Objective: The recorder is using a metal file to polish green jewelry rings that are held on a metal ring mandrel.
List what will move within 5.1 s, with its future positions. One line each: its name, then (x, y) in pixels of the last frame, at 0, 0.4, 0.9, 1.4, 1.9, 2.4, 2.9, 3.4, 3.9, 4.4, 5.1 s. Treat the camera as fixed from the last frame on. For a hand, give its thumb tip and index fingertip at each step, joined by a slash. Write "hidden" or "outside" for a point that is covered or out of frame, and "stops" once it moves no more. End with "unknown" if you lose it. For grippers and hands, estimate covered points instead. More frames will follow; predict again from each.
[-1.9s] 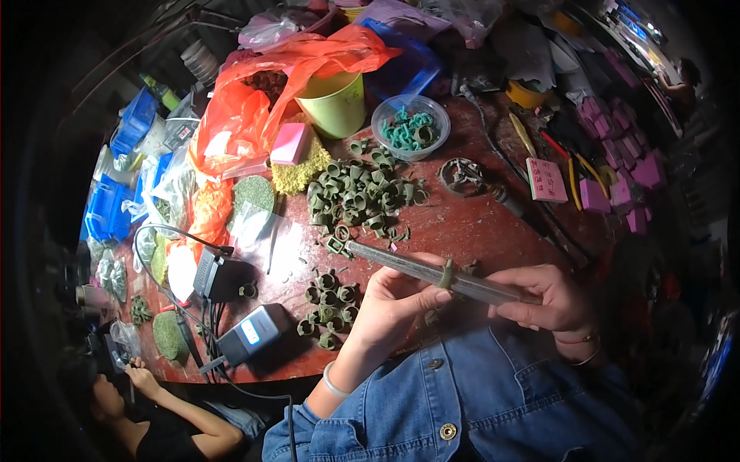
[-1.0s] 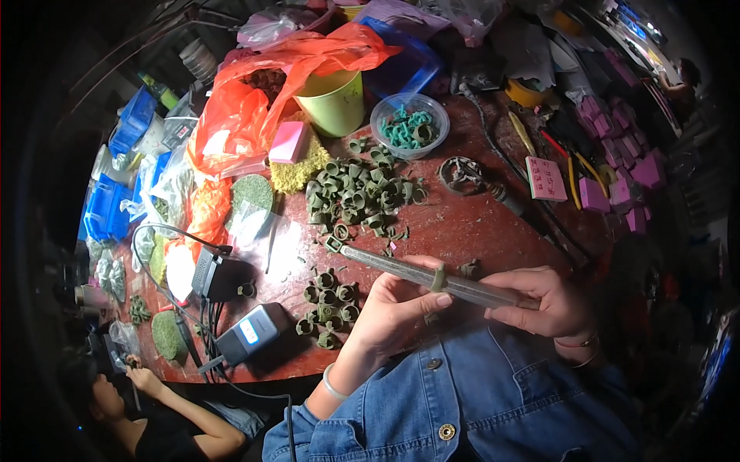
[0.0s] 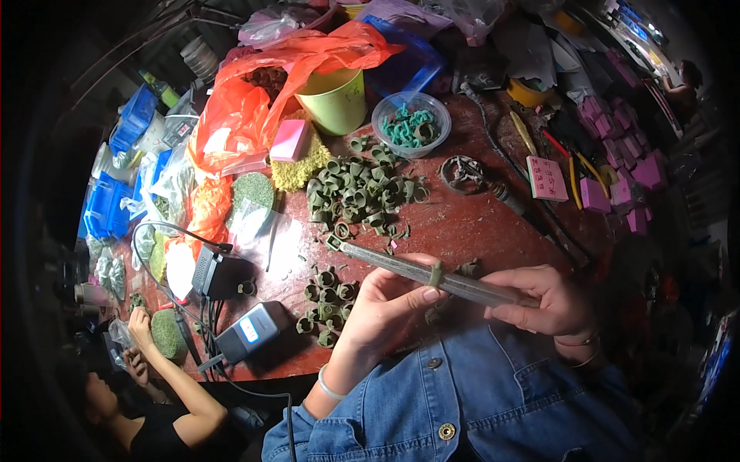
tapered metal ring mandrel: (439, 278) (439, 279) (463, 272) (453, 274) (450, 280) (459, 272) (452, 288) (428, 285) (428, 287) (423, 292) (452, 282)
green wax ring: (436, 275) (438, 277) (309, 298) hidden hidden hidden hidden hidden hidden hidden hidden
green wax ring: hidden hidden hidden hidden (319, 228) (337, 253) (351, 275) (418, 283) (422, 285) (418, 291) (336, 286)
left hand: (433, 294)/(432, 259) (435, 296)/(433, 260) (323, 304)/(306, 287) (316, 251)/(308, 224) (320, 234)/(312, 235) (332, 268)/(337, 247) (339, 279)/(348, 252) (418, 301)/(413, 267) (422, 303)/(420, 271) (418, 312)/(418, 282) (310, 276)/(300, 267)
right hand: (497, 316)/(480, 288) (495, 317)/(477, 287) (519, 304)/(500, 282) (506, 310)/(489, 286) (500, 309)/(480, 290) (523, 307)/(498, 283) (519, 315)/(494, 292) (494, 321)/(471, 295) (489, 320)/(472, 292) (484, 324)/(465, 294) (510, 310)/(491, 286)

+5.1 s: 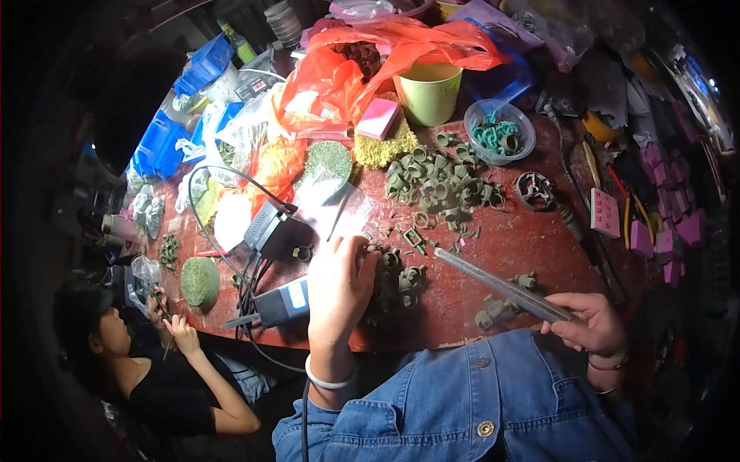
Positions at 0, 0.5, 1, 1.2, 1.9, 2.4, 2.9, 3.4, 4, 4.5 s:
tapered metal ring mandrel: (509, 290) (521, 273) (517, 270) (510, 281) (493, 280) (484, 284) (517, 282) (522, 276) (524, 267) (521, 267)
green wax ring: (412, 269) (359, 254) stops
green wax ring: hidden hidden (437, 217) (457, 242) (494, 278) (490, 282) (383, 244) hidden hidden hidden
left hand: (372, 256)/(365, 245) (431, 218)/(426, 197) (429, 231)/(425, 214) (436, 257)/(430, 227) (477, 292)/(478, 258) (481, 301)/(484, 267) (397, 257)/(382, 235) (393, 247)/(381, 229) (428, 193)/(424, 182) (420, 206)/(421, 203)
right hand: (555, 328)/(542, 302) (562, 314)/(550, 294) (563, 314)/(549, 292) (565, 325)/(549, 299) (536, 325)/(531, 295) (535, 329)/(519, 301) (561, 322)/(548, 302) (564, 315)/(550, 295) (563, 309)/(551, 288) (569, 314)/(555, 289)

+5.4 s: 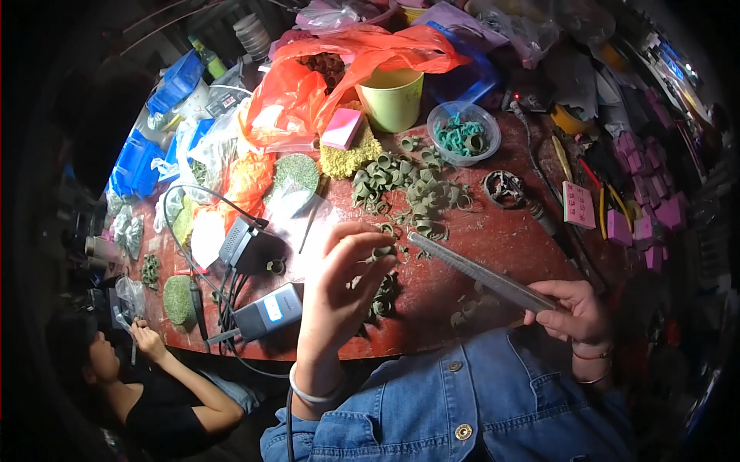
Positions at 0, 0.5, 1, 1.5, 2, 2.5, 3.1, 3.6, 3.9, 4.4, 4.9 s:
tapered metal ring mandrel: (487, 277) (477, 295) (458, 289) (456, 285) (454, 292) (453, 296) (470, 299) (456, 302) (479, 284) (471, 286) (464, 295)
green wax ring: (385, 246) (416, 265) (455, 284) (439, 272) (449, 286) (456, 294) (475, 302) (459, 302) (346, 262) hidden hidden
green wax ring: (275, 267) (275, 267) (275, 267) (275, 267) (275, 267) (275, 267) (275, 267) (275, 267) (275, 267) (274, 268) (316, 254)
left hand: (392, 264)/(389, 240) (409, 284)/(397, 238) (450, 304)/(442, 253) (439, 296)/(429, 249) (447, 310)/(445, 270) (455, 314)/(453, 284) (434, 307)/(430, 273) (447, 316)/(443, 290) (357, 274)/(334, 243) (266, 264)/(258, 260) (306, 256)/(304, 244)
right hand: (540, 318)/(524, 294) (539, 331)/(519, 304) (515, 327)/(497, 299) (510, 327)/(495, 297) (507, 329)/(492, 299) (508, 334)/(489, 306) (526, 333)/(507, 310) (517, 335)/(498, 310) (532, 321)/(515, 298) (526, 320)/(509, 296) (521, 326)/(502, 302)

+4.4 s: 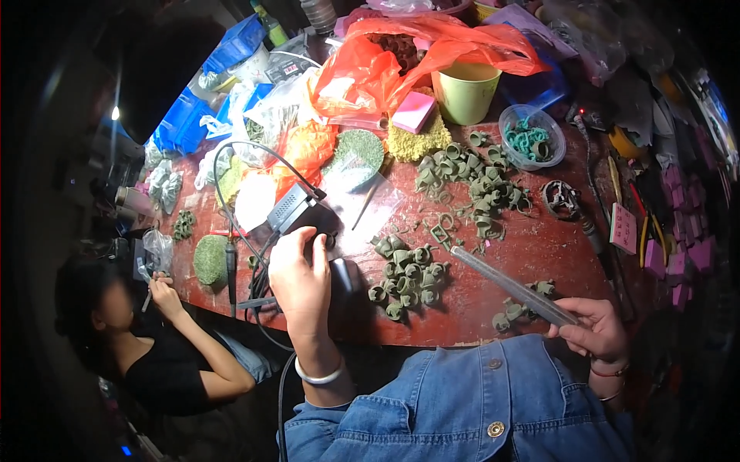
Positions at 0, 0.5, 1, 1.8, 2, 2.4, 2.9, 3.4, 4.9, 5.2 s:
tapered metal ring mandrel: (518, 290) (511, 297) (498, 295) (491, 294) (493, 294) (491, 297) (486, 302) stops
green wax ring: (324, 240) (375, 233) (484, 281) (484, 286) (487, 288) (490, 294) (494, 303) (500, 303) (491, 301) (487, 302)
left hand: (316, 235)/(308, 230) (365, 233)/(365, 221) (472, 292)/(472, 253) (476, 304)/(477, 269) (482, 308)/(482, 275) (485, 316)/(483, 281) (486, 325)/(484, 292) (494, 325)/(496, 288) (485, 318)/(488, 286) (496, 331)/(502, 289)
right hand: (564, 332)/(551, 306) (559, 337)/(545, 310) (551, 341)/(536, 312) (538, 339)/(527, 306) (538, 341)/(528, 307) (540, 341)/(527, 309) (541, 344)/(524, 317) (546, 339)/(523, 314) (537, 344)/(528, 311) (533, 344)/(525, 312)

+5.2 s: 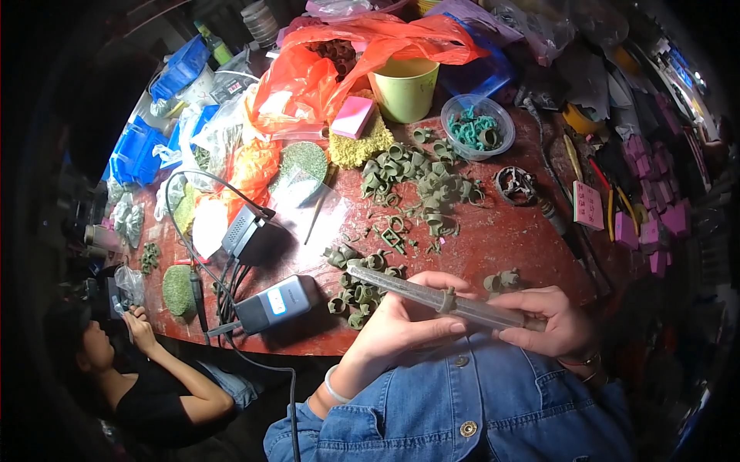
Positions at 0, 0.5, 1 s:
left hand: (459, 329)/(460, 286) (443, 327)/(443, 283) (433, 318)/(431, 281)

